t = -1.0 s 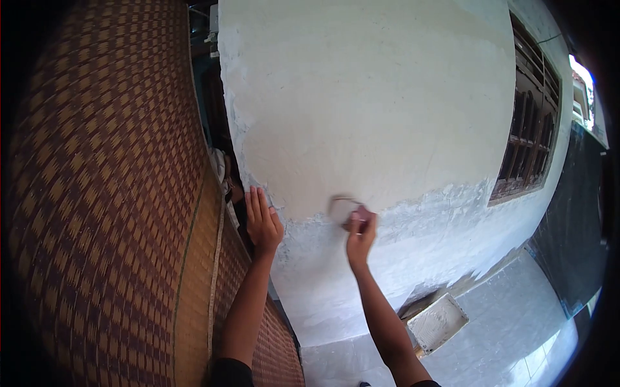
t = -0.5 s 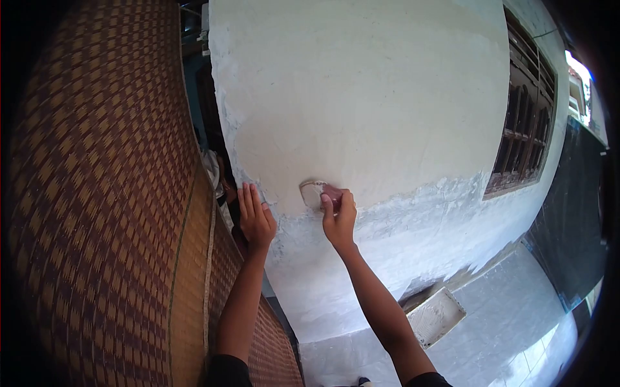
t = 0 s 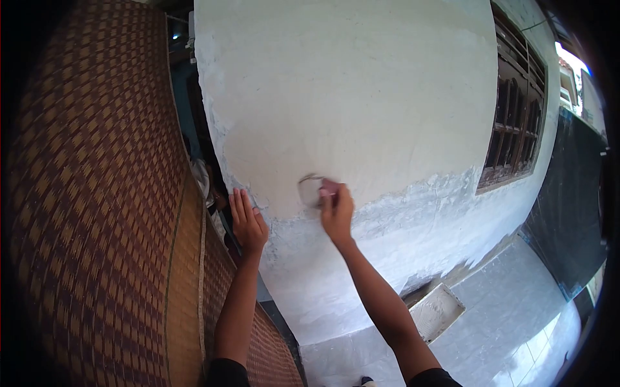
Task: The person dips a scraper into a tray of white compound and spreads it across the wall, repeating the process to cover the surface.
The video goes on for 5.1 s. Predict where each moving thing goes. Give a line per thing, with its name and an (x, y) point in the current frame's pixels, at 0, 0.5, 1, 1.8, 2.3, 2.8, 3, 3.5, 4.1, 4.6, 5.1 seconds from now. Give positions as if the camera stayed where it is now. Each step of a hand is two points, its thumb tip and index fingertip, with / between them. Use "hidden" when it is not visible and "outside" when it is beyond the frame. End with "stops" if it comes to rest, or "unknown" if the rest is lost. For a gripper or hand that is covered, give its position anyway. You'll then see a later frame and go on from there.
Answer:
small scraper with reddish-brown grip: (318, 191) (311, 206) (390, 216) (456, 256) (483, 280) (466, 304) (459, 303) (443, 304) (439, 305) (436, 306) (424, 320)
left hand: (253, 209)/(243, 191) (254, 209)/(242, 191) (255, 212)/(242, 194) (380, 257)/(376, 241) (433, 271)/(432, 261) (422, 300)/(421, 295) (417, 310)/(415, 305) (413, 324)/(408, 321) stops
right hand: (330, 191)/(334, 189) (322, 206)/(327, 203) (397, 214)/(397, 212) (464, 254)/(462, 250) (489, 277)/(487, 275) (470, 301)/(470, 301) (461, 301)/(462, 300) (444, 303)/(445, 301) (440, 305)/(440, 303) (437, 309)/(436, 307) (426, 322)/(426, 321)

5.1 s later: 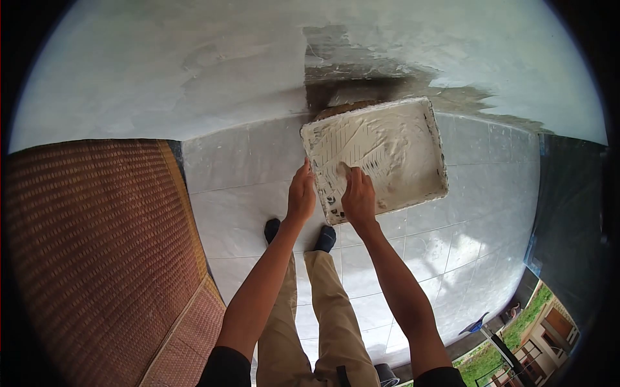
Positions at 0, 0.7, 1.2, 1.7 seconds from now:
small scraper with reddish-brown grip: (347, 171) (332, 182) (342, 190) (389, 187)
left hand: (309, 174)/(306, 158) (306, 173)/(306, 159) (307, 170)/(307, 159) (285, 148)/(288, 117)
right hand: (349, 179)/(348, 176) (337, 179)/(340, 172) (348, 184)/(346, 178) (392, 182)/(382, 160)

